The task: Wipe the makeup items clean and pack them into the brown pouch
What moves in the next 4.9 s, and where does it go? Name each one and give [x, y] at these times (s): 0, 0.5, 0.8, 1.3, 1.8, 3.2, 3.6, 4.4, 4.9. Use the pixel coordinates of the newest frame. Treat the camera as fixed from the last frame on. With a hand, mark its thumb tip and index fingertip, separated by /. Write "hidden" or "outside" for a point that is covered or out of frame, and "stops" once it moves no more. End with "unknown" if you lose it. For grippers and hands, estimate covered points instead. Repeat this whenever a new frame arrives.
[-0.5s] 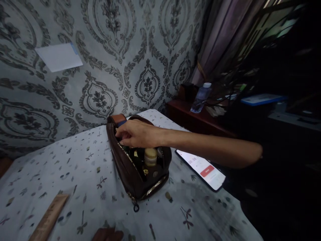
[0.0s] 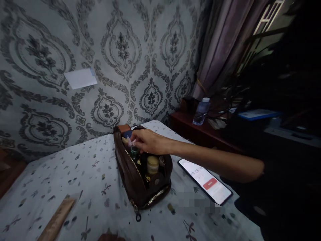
beige cosmetic tube: [57, 220] [57, 220] [57, 220] [61, 215] [92, 223] [94, 228] [93, 229] [84, 234] outside
right hand: [135, 144]/[131, 144] [151, 159]/[146, 160] outside outside outside outside outside outside outside

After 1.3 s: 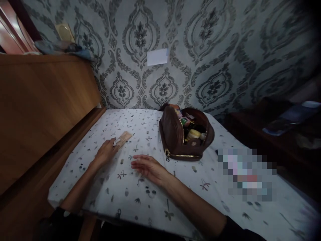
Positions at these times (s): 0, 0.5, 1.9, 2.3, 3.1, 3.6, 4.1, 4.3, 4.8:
beige cosmetic tube: [120, 141] [136, 153] [135, 157] [135, 157] [131, 155] [130, 156] [134, 158] [134, 158] [131, 156]
white wipe: [116, 143] [133, 166] [123, 151] [122, 152] [139, 151] [139, 155] [122, 149] [121, 150] [136, 151]
left hand: [119, 145]/[117, 141] [135, 160]/[133, 165] [117, 153]/[126, 146] [116, 155]/[125, 147] [137, 166]/[143, 163] [142, 165]/[147, 161] [120, 149]/[126, 145] [118, 148]/[124, 145] [137, 162]/[142, 158]
right hand: [135, 160]/[134, 157] [141, 170]/[139, 155] [145, 167]/[142, 157] [146, 168]/[141, 157] [145, 167]/[144, 158] [144, 166]/[143, 159] [145, 167]/[143, 159] [145, 165]/[143, 159] [145, 167]/[145, 155]

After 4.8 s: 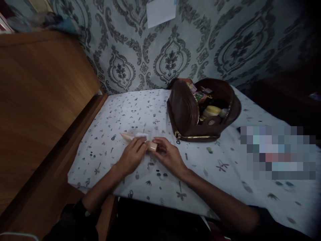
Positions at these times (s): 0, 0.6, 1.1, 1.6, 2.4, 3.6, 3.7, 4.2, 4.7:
beige cosmetic tube: [139, 141] [141, 147] [139, 148] [135, 148] [134, 148] [138, 154] [139, 155] [137, 158] [134, 157]
white wipe: [142, 137] [126, 140] [125, 144] [140, 145] [138, 142] [128, 152] [138, 151] [128, 156] [118, 163]
left hand: [144, 148]/[149, 144] [123, 147]/[130, 141] [122, 151]/[129, 145] [139, 154]/[145, 148] [140, 157]/[147, 149] [124, 154]/[130, 149] [133, 158]/[140, 151] [129, 159]/[133, 151] [123, 168]/[122, 160]
right hand: [153, 151]/[152, 140] [154, 155]/[148, 148] [151, 154]/[149, 148] [151, 155]/[150, 150] [151, 156]/[151, 144] [150, 159]/[147, 152] [150, 160]/[147, 153] [151, 161]/[148, 155] [147, 156]/[149, 145]

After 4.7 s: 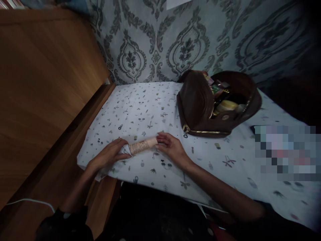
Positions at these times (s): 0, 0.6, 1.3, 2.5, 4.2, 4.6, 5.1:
beige cosmetic tube: [141, 146] [147, 146] [155, 153] [164, 138] [232, 141] [279, 117] [257, 83]
white wipe: [125, 150] [135, 149] [141, 127] [162, 137] [178, 130] [202, 111] [173, 120]
left hand: [130, 155]/[130, 148] [140, 147]/[137, 150] [145, 126]/[143, 124] [165, 141]/[162, 128] [194, 123]/[181, 124] [224, 102]/[207, 102] [183, 119]/[176, 119]
right hand: [154, 146]/[156, 136] [155, 138]/[157, 124] [152, 147]/[146, 138] [166, 133]/[160, 132] [284, 160]/[262, 144] outside/[277, 121] [259, 80]/[257, 84]

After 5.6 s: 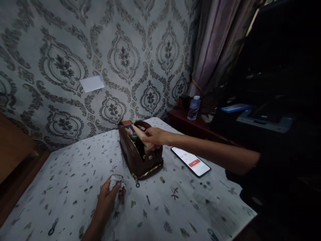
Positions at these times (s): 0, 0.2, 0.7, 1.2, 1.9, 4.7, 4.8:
beige cosmetic tube: [142, 137] [139, 137] [139, 137] [136, 136] [140, 145] stops
left hand: [122, 180]/[122, 181] [123, 180]/[123, 182] [126, 181]/[125, 183] [126, 182]/[125, 185] [126, 183]/[125, 186] [126, 115]/[124, 117] [127, 116]/[124, 118]
right hand: [139, 140]/[143, 141] [138, 145]/[144, 140] [137, 139]/[142, 141] [136, 150]/[133, 138] [134, 137]/[131, 136] unknown

